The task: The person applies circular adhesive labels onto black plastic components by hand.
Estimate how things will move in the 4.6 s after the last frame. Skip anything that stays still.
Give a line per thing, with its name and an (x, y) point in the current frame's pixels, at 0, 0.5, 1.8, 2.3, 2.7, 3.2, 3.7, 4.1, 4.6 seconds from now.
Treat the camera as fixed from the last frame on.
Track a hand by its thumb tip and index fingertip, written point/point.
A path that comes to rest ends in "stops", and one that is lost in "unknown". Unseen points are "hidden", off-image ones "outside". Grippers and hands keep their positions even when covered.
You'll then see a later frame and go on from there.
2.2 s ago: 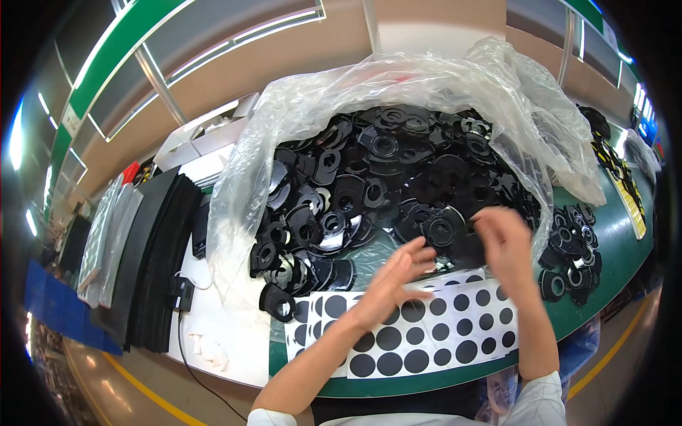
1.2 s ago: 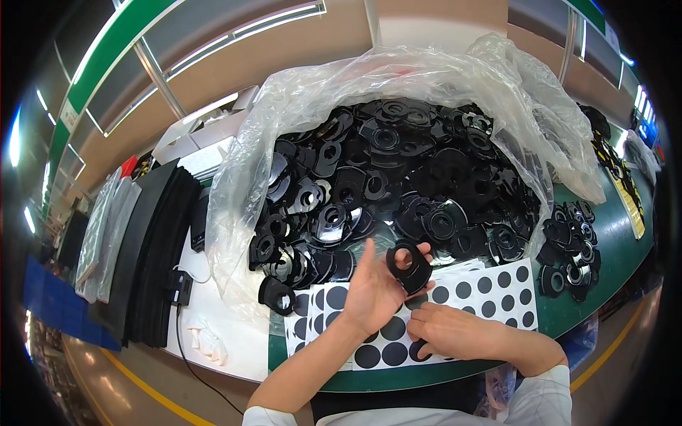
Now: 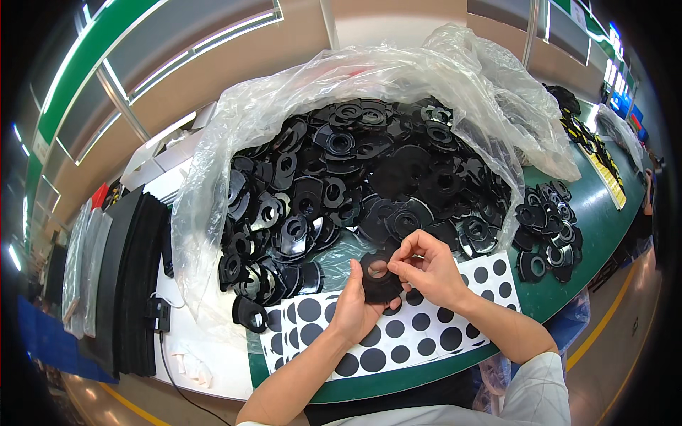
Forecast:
black plastic component: (379, 280) (380, 279) (376, 275) (396, 286) (392, 284) (539, 185) (526, 225) stops
black plastic component: (249, 314) (249, 314) (249, 314) (249, 314) (249, 314) (249, 314) (243, 302) (360, 267) (362, 272)
black adhesive ring label: (377, 267) (377, 267) (370, 265) (390, 273) (393, 274) hidden hidden hidden hidden
black adhesive ring label: (385, 307) (385, 307) (385, 307) (385, 307) (385, 307) (385, 307) (385, 307) (388, 304) (396, 286)
left hand: (349, 259)/(387, 267) (348, 259)/(387, 267) (373, 273)/(382, 261) (383, 272)/(409, 275) (343, 259)/(408, 276) (309, 320)/(311, 281) (250, 321)/(244, 282) (332, 252)/(368, 244) (328, 259)/(369, 249)
right hand: (392, 264)/(400, 259) (391, 264)/(401, 260) (399, 262)/(394, 241) (397, 264)/(408, 268) (404, 277)/(420, 268) (553, 173)/(554, 172) (394, 311)/(400, 293) (395, 310)/(397, 294) (403, 293)/(414, 285)

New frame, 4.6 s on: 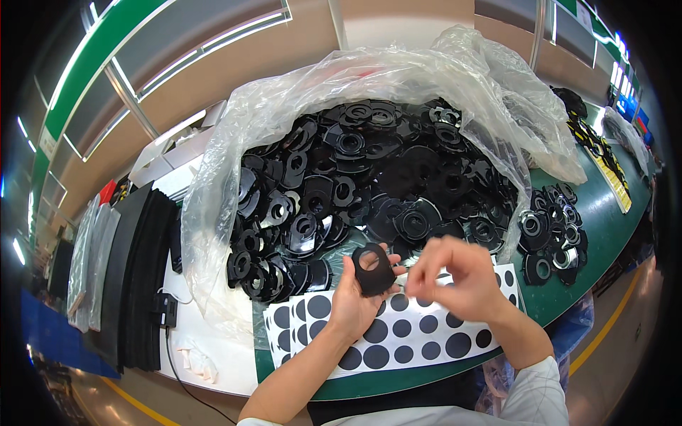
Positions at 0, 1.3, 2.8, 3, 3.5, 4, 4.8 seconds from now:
black plastic component: (373, 269) (382, 279) (392, 280) (397, 286) (395, 284) (545, 186) (532, 229)
black plastic component: hidden hidden hidden hidden hidden (260, 258) (345, 277)
black adhesive ring label: (408, 282) (380, 263) (392, 269) (397, 273) (397, 275) hidden hidden
left hand: (339, 256)/(380, 247) (355, 256)/(389, 268) (390, 272)/(397, 257) (353, 265)/(399, 253) (353, 261)/(397, 253) (253, 272)/(252, 243) (307, 237)/(356, 267)
right hand: (414, 290)/(425, 283) (394, 261)/(403, 258) (405, 259)/(402, 258) (397, 265)/(413, 262) (410, 266)/(416, 261) (539, 180)/(543, 172) (394, 342)/(385, 321)

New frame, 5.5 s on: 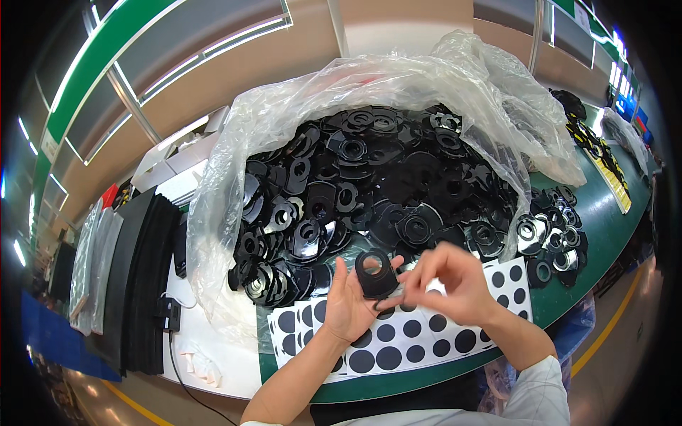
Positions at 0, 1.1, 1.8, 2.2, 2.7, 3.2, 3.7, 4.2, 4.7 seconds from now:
black plastic component: (375, 274) (381, 285) (380, 286) (384, 285) (395, 292) (391, 288) (543, 187) hidden hidden
black plastic component: hidden hidden hidden hidden hidden hidden hidden (247, 245) (358, 276)
black adhesive ring label: (401, 294) (380, 271) (376, 273) (381, 274) (392, 280) (391, 278) hidden hidden hidden
left hand: (339, 258)/(380, 260) (351, 263)/(391, 273) (377, 279)/(386, 273) (384, 278)/(389, 257) (366, 275)/(390, 256) (349, 267)/(392, 254) (253, 274)/(246, 256) (250, 250)/(242, 234) (325, 262)/(368, 256)
right hand: (412, 299)/(420, 284) (394, 270)/(406, 264) (402, 279)/(396, 271) (401, 277)/(388, 265) (401, 272)/(407, 272) (404, 281)/(411, 270) (548, 184)/(553, 173) (392, 317)/(397, 293) (396, 321)/(400, 301)

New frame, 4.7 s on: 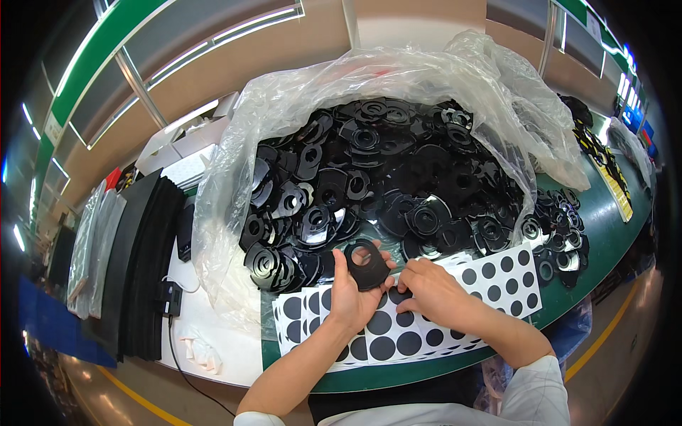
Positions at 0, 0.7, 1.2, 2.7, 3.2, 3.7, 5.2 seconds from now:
black plastic component: (365, 265) (387, 279) (387, 280) (395, 282) (401, 286) (504, 197) hidden
black adhesive ring label: (400, 294) (386, 266) (386, 267) (394, 272) (402, 275) hidden hidden
left hand: (334, 249)/(377, 246) (355, 255)/(391, 267) (355, 256)/(391, 269) (398, 276)/(400, 257) (357, 262)/(401, 253) (376, 268)/(366, 230) (356, 254)/(384, 261)
right hand: (401, 312)/(406, 292) (401, 266)/(411, 261) (401, 265)/(412, 258) (411, 264)/(397, 257) (399, 276)/(419, 265) (510, 187)/(507, 183) (409, 331)/(406, 324)

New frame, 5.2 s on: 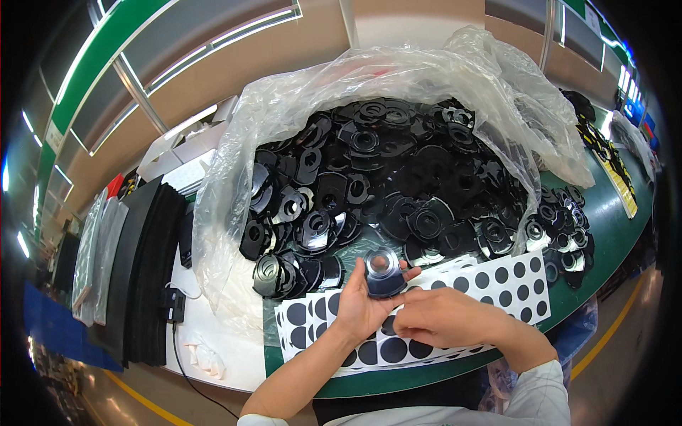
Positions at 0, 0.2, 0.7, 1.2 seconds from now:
black adhesive ring label: (391, 325) (415, 277) (388, 268) (389, 268)
left hand: (358, 258)/(385, 265) (357, 259)/(394, 267) (358, 259)/(396, 272) (359, 260)/(397, 272)
right hand: (411, 336)/(408, 330) (421, 277)/(427, 267) (405, 266)/(416, 259) (404, 267)/(416, 261)

